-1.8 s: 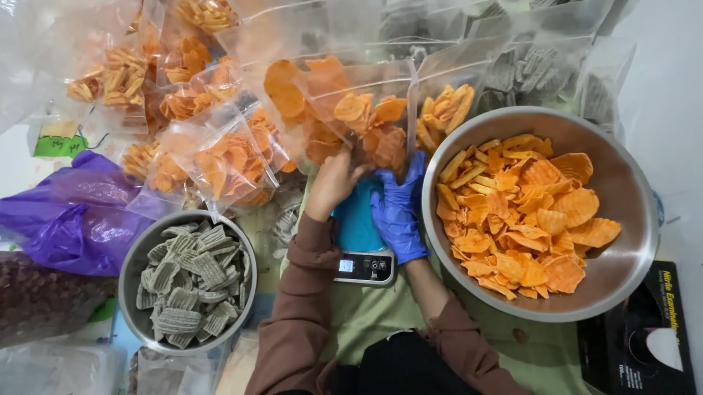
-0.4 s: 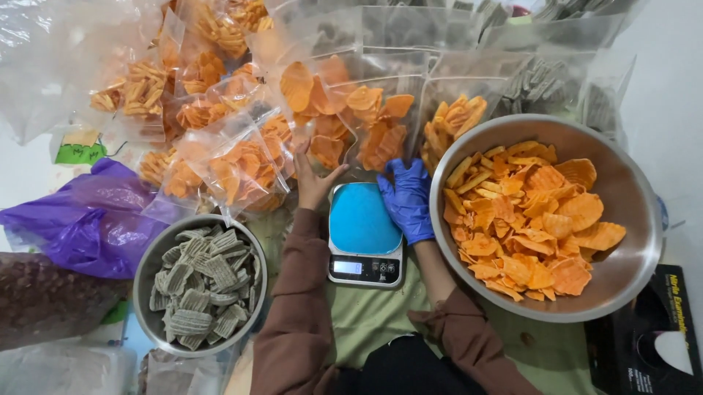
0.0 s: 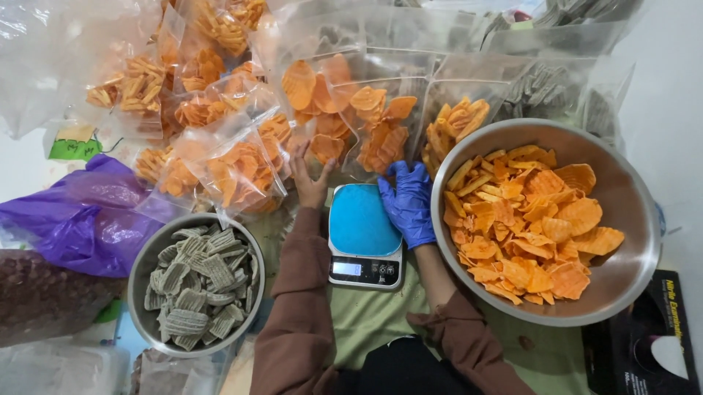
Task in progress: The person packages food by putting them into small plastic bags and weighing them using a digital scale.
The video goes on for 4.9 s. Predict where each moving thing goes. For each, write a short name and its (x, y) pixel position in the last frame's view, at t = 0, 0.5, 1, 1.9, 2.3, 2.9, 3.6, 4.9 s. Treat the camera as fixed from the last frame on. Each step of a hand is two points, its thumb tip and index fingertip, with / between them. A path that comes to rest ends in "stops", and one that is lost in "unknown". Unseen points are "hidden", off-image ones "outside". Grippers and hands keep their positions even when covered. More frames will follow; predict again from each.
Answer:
clear bag of orange ridged chips: (316, 104) (292, 115) (290, 137) (284, 144) stops
clear bag with a few orange chips: (382, 123) (382, 123) (382, 123) (330, 140) (326, 155) (338, 164) (287, 131) (340, 103)
left hand: (336, 161)/(308, 142) (331, 162)/(297, 146) (326, 168)/(306, 155) (317, 172)/(318, 163) (320, 174)/(322, 170) (327, 171)/(325, 166) (294, 164)/(290, 158) (368, 147)/(358, 134)
right hand: (381, 180)/(391, 173) (376, 181)/(386, 166) (372, 179)/(386, 174) (376, 177)/(381, 166) (380, 172)/(380, 154) (374, 176)/(381, 175) (369, 177)/(377, 159) (374, 207)/(373, 191)

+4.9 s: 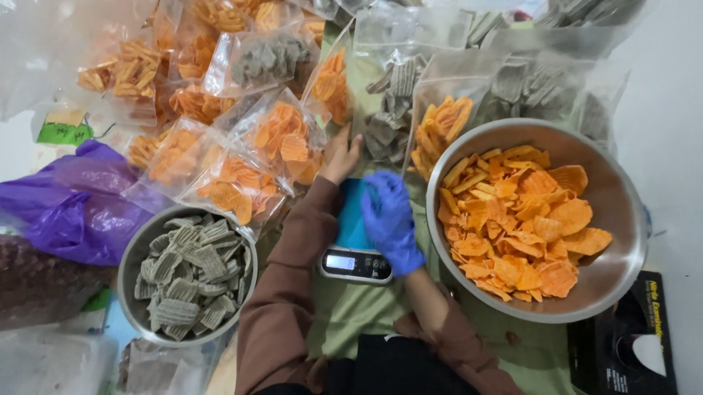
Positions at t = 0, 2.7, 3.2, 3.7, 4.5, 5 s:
clear bag with a few orange chips: (331, 86) hidden (301, 94) stops
clear bag of orange stick snacks: (442, 124) (378, 120) (372, 131) (339, 136) stops
clear bag of grey ridged chips: (391, 99) hidden (360, 60) (370, 34) (369, 33) hidden
right hand: (364, 194)/(362, 178) (409, 89)/(398, 96) (389, 108)/(394, 106) (380, 38)/(393, 7) (410, 21)/(420, 2) (307, 64)/(326, 75)

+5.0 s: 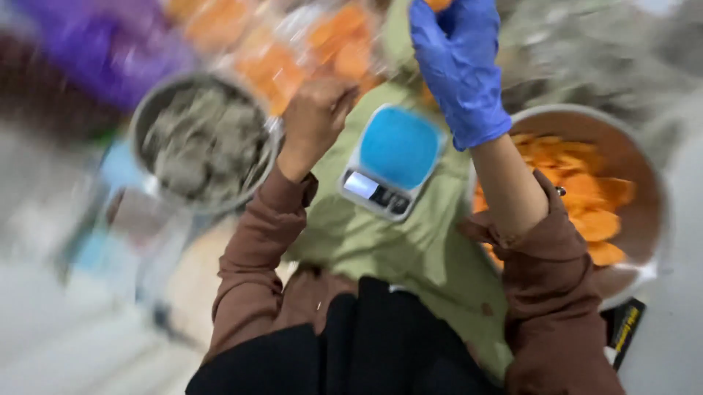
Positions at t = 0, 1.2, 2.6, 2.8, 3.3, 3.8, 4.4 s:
empty clear zip bag: hidden (275, 143) (365, 172) (373, 172) (371, 181) (367, 161) (376, 173)
left hand: (358, 87)/(353, 95) (250, 149)/(251, 157) (385, 230)/(359, 205) (397, 233)/(370, 207) (397, 227)/(374, 218) (385, 199)/(368, 205) (400, 224)/(382, 221)
right hand: outside/(442, 20) (322, 149)/(321, 146) (388, 201)/(386, 198) (407, 204)/(396, 200) (405, 211)/(394, 203) (376, 210)/(385, 208) (374, 244)/(374, 233)

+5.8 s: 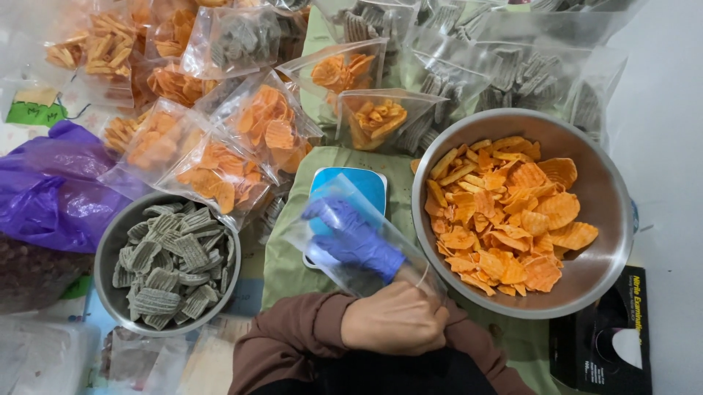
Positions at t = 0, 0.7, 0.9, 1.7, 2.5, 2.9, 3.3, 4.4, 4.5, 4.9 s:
empty clear zip bag: (354, 238) (351, 247) (351, 246) (357, 249) (395, 267) (394, 235) (380, 205) (388, 209) stops
handful of orange ridged chips: hidden hidden hidden hidden hidden hidden hidden (534, 185) (533, 183) (517, 203)
left hand: (447, 328)/(421, 321) (446, 321)/(427, 314) (446, 319)/(423, 316) (430, 329)/(423, 323) (415, 277)/(489, 291) (385, 263)/(455, 219) (374, 236)/(417, 171) (384, 236)/(430, 179) (385, 233)/(429, 179) (387, 230)/(429, 179)
right hand: (312, 231)/(305, 220) (305, 256)/(296, 248) (319, 251)/(303, 236) (318, 272)/(297, 220) (380, 264)/(368, 230) (434, 278)/(415, 252) (546, 231)/(548, 200) (532, 217)/(532, 202) (534, 219)/(532, 202) (530, 232)/(517, 217)

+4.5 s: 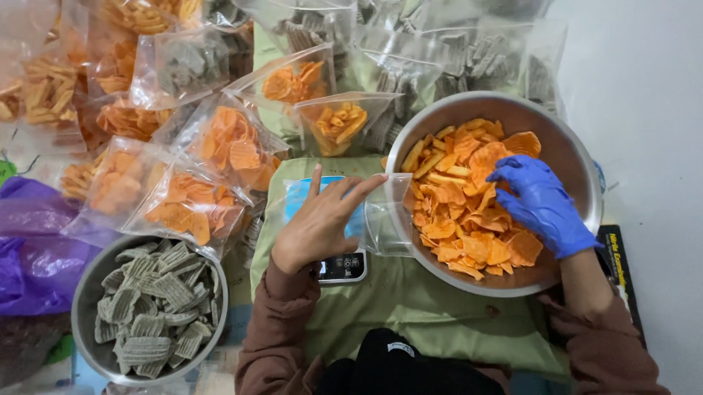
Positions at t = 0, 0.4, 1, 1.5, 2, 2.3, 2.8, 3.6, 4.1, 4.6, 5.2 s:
empty clear zip bag: (346, 214) (344, 216) (345, 216) (344, 213) (348, 214) (350, 218) (349, 212) (356, 221) (343, 207) (361, 204) (354, 209)
handful of orange ridged chips: (489, 162) (474, 185) (460, 211) (468, 207) (426, 213) (402, 215) (413, 211) hidden hidden hidden hidden
handful of orange ridged chips: hidden hidden hidden hidden hidden hidden hidden hidden hidden (540, 174) (494, 181)
left hand: (350, 239)/(382, 177) (353, 235)/(381, 178) (355, 238)/(381, 179) (353, 236)/(377, 175) (360, 239)/(385, 176) (357, 241)/(390, 176) (356, 238)/(383, 170) (363, 246)/(402, 186) (351, 233)/(379, 170) (361, 232)/(394, 174) (358, 231)/(389, 174)
right hand: (496, 197)/(491, 181) (490, 212)/(476, 199) (486, 229)/(471, 214) (506, 218)/(485, 203) (471, 224)/(442, 219) (447, 227)/(421, 227) (464, 199)/(465, 192) (407, 239)/(388, 229) (470, 202)/(445, 190) (549, 176)/(548, 151) (518, 202)/(507, 189)

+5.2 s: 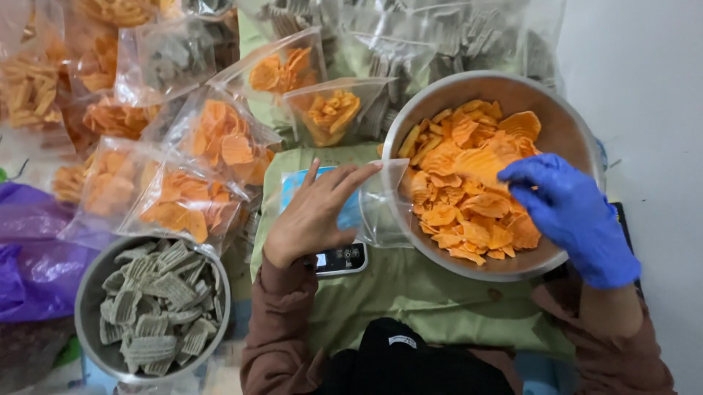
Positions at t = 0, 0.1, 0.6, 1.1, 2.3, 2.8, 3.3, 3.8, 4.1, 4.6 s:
empty clear zip bag: (343, 204) (342, 204) (353, 218) (357, 226) (355, 206) (351, 207) stops
handful of orange ridged chips: (485, 168) (464, 184) (381, 222) (361, 226) hidden hidden hidden hidden hidden hidden
handful of orange ridged chips: hidden hidden hidden hidden (542, 182) (516, 139) (521, 149) (464, 175) (466, 177) (475, 175)
left hand: (349, 226)/(377, 166) (350, 228)/(376, 166) (359, 245)/(396, 180) (362, 256)/(405, 188) (357, 228)/(392, 170) (368, 234)/(395, 173) (365, 232)/(391, 170) (365, 234)/(391, 169) (357, 236)/(392, 167) (368, 232)/(389, 168)
right hand: (511, 189)/(499, 176) (493, 211)/(479, 193) (428, 231)/(402, 225) (399, 241)/(375, 236) (550, 154)/(544, 131) (520, 161)/(528, 132) (541, 139)/(551, 111) (481, 171)/(480, 143) (485, 177)/(480, 161) (494, 165)/(500, 148)

